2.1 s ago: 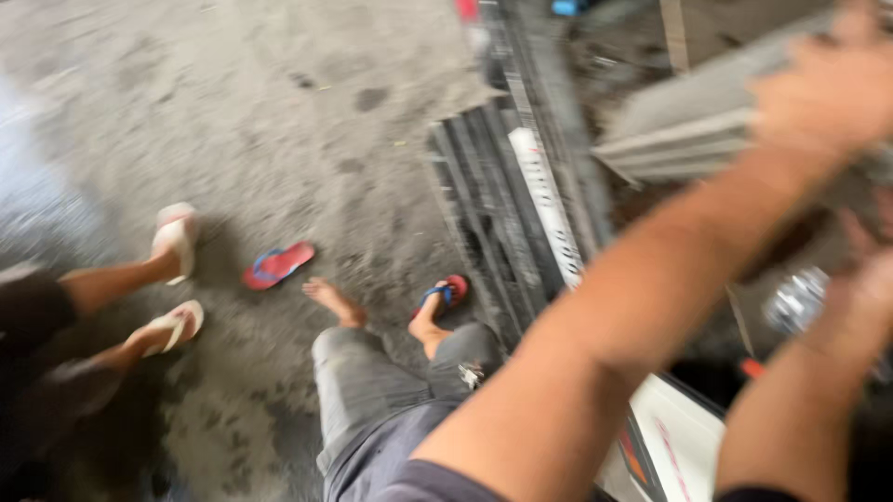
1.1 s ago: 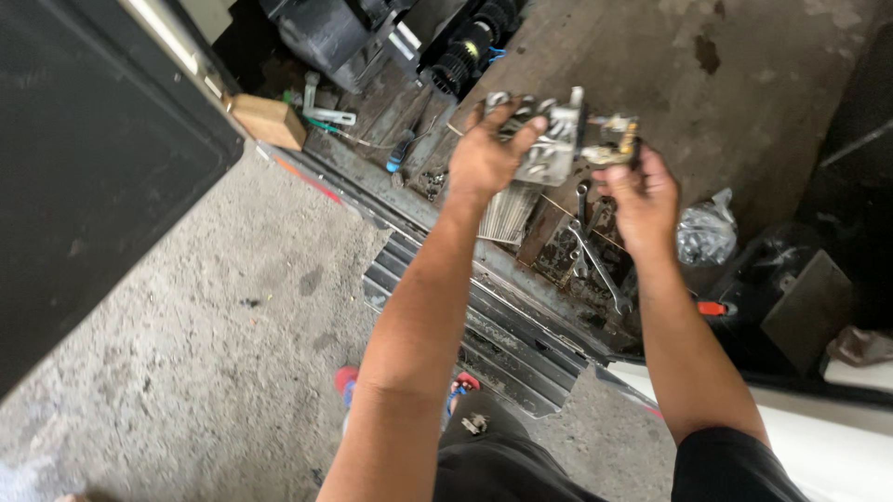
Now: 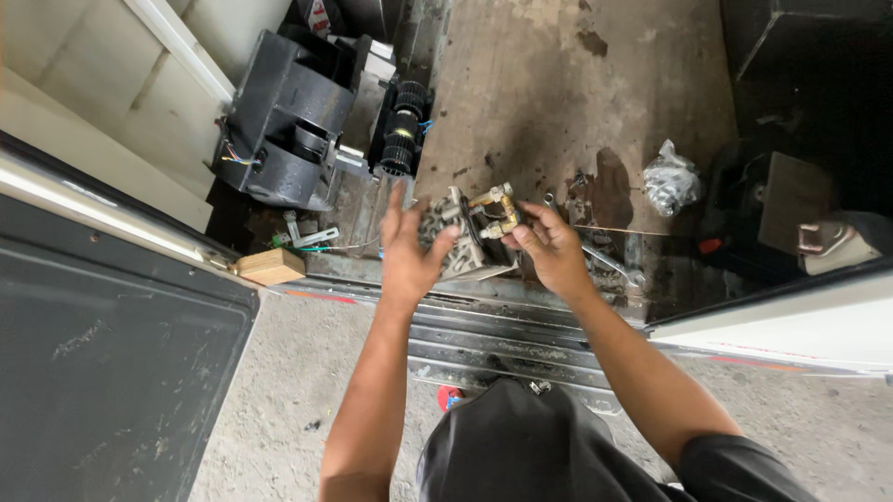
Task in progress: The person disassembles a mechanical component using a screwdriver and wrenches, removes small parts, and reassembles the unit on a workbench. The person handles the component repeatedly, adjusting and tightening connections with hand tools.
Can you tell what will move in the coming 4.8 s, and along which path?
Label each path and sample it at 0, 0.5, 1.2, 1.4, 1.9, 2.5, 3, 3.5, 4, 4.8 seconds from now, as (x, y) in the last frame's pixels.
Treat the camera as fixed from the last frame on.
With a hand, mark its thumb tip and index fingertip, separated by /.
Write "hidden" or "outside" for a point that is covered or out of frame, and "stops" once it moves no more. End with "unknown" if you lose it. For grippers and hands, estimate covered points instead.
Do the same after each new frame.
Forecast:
finned metal evaporator core with brass valve: (460, 237) (471, 259) (473, 290) (451, 278) (441, 265) (456, 211) (502, 208) (530, 238) (536, 248) (510, 235)
left hand: (458, 229)/(430, 198) (495, 210)/(494, 195) (506, 279)/(496, 264) (503, 299)/(492, 287) (483, 297)/(472, 283) (455, 236)/(443, 220) (532, 243)/(528, 225) (569, 220)/(578, 220) (577, 226)/(583, 218) (387, 283)/(384, 280)
right hand: (516, 231)/(515, 205) (532, 231)/(529, 212) (556, 280)/(553, 259) (592, 257)/(563, 256) (417, 243)/(412, 237) (576, 170)/(576, 171) (585, 295)/(582, 291) (677, 402)/(674, 399) (603, 320)/(614, 305) (571, 229)/(578, 218)

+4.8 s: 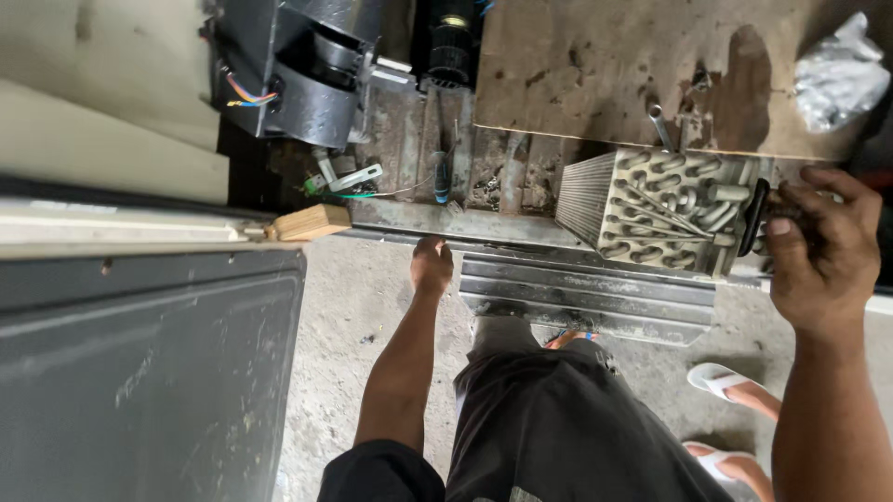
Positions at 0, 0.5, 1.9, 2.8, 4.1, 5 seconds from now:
finned metal evaporator core with brass valve: (659, 209) (649, 227) (668, 287) (690, 179) (676, 167) (684, 175)
left hand: (451, 232)/(446, 227) (535, 174)/(539, 162) (681, 241)/(687, 225) (782, 105)/(784, 92) (752, 75)/(757, 59) (769, 89)/(777, 66)
right hand: (776, 214)/(790, 197) (786, 249)/(777, 224) (721, 292)/(726, 265) (784, 157)/(816, 112) (787, 97)/(783, 93) (820, 90)/(819, 59)

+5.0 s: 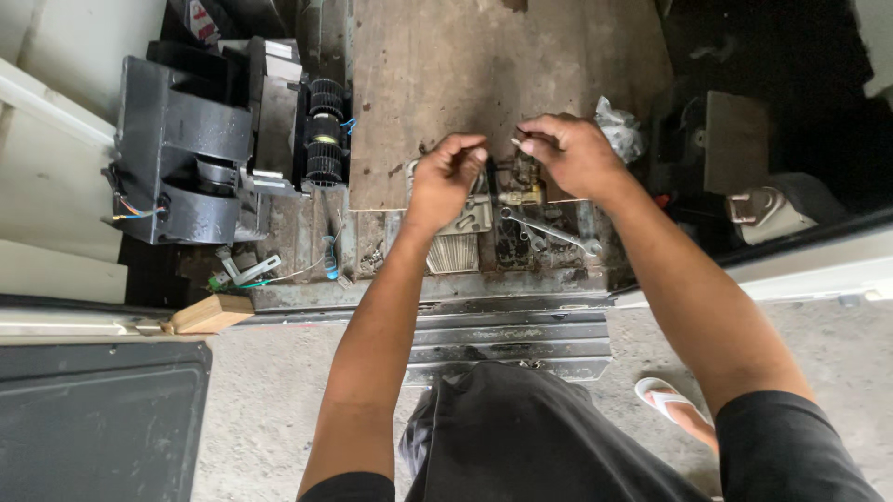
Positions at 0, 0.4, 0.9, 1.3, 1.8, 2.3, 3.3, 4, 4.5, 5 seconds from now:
finned metal evaporator core with brass valve: (460, 220) (461, 221) (465, 220) (464, 219) (464, 220) (460, 221) (446, 298) (447, 288) (443, 290) (448, 285)
left hand: (486, 155)/(487, 141) (496, 161)/(498, 152) (500, 161)/(504, 156) (494, 161)/(497, 152) (490, 156)/(488, 142) (497, 156)/(494, 147) (506, 345)/(472, 297) (509, 357)/(499, 301) (506, 347)/(501, 315) (533, 346)/(513, 285)
right hand: (519, 151)/(514, 133) (516, 163)/(512, 152) (517, 160)/(514, 149) (515, 163)/(512, 154) (512, 164)/(515, 153) (502, 155)/(510, 152) (510, 331)/(511, 339) (511, 323)/(513, 335) (507, 332)/(523, 350) (512, 324)/(532, 343)

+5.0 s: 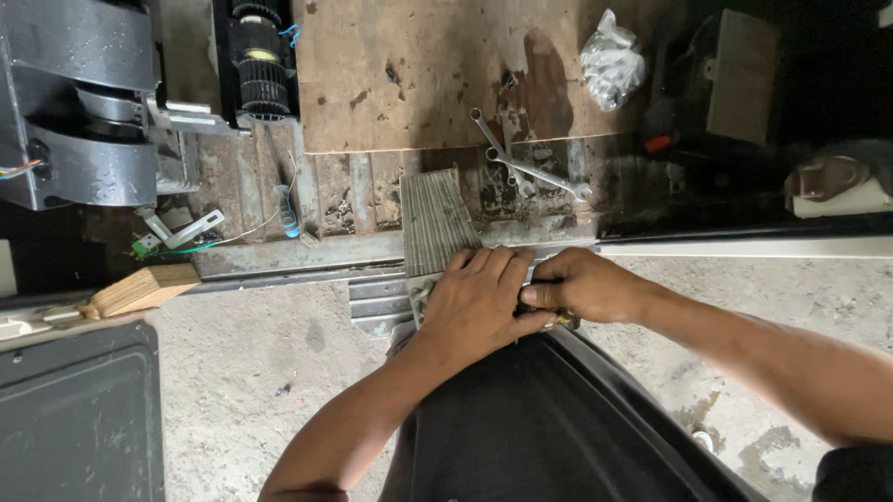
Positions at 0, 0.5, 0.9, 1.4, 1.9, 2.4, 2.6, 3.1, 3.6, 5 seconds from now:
finned metal evaporator core with brass valve: (446, 251) (442, 236) (424, 161) (445, 152) (456, 181) (442, 204) (427, 199) (385, 235) (365, 252) (401, 252)
left hand: (550, 321)/(524, 251) (514, 245)/(494, 194) (465, 183)/(439, 146) (515, 241)/(448, 192) (491, 253)/(451, 230) (461, 284)/(429, 252) (439, 271)/(377, 226) (399, 262)/(326, 237) (393, 275)/(296, 253) (362, 279)/(330, 266)
right hand: (521, 294)/(541, 311) (500, 199)/(495, 214) (483, 136)/(471, 167) (488, 163)/(459, 172) (519, 232)/(516, 207) (466, 258)/(446, 237) (447, 246)/(428, 226) (414, 254)/(389, 240) (393, 269)/(367, 250) (393, 271)/(336, 226)

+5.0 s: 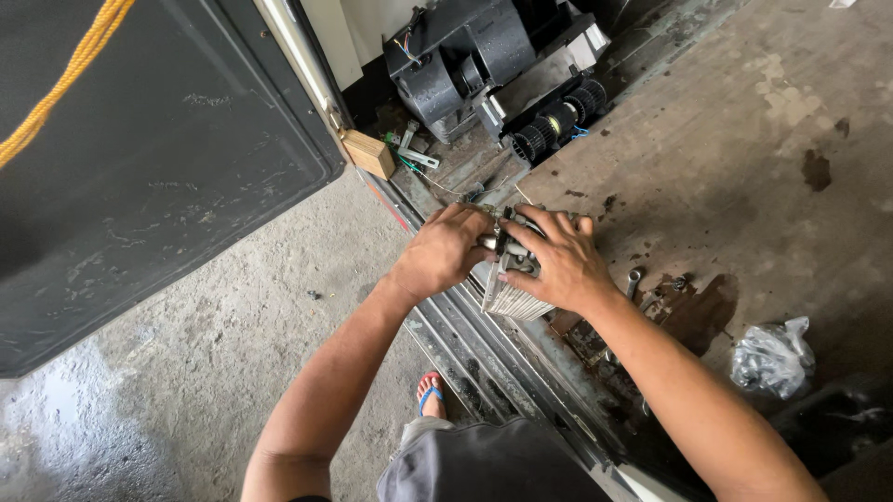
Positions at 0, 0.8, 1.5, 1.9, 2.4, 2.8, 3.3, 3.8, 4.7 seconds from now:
finned metal evaporator core with brass valve: (523, 272) (520, 275) (512, 280) (512, 280) (513, 284) (516, 284) (514, 281) (507, 282) (516, 271)
left hand: (493, 253)/(489, 227) (468, 257)/(457, 238) (468, 231)/(459, 221) (488, 259)/(473, 247) (491, 267)/(480, 233) (486, 251)/(479, 232) (488, 250)/(492, 227) (484, 249)/(475, 220) (501, 190)/(497, 176)
right hand: (502, 281)/(507, 224) (496, 234)/(505, 219) (497, 251)/(501, 242) (502, 246)/(499, 234) (502, 235)/(496, 228) (504, 235)/(497, 226) (499, 234)/(498, 222) (496, 243)/(501, 225) (505, 244)/(511, 217)

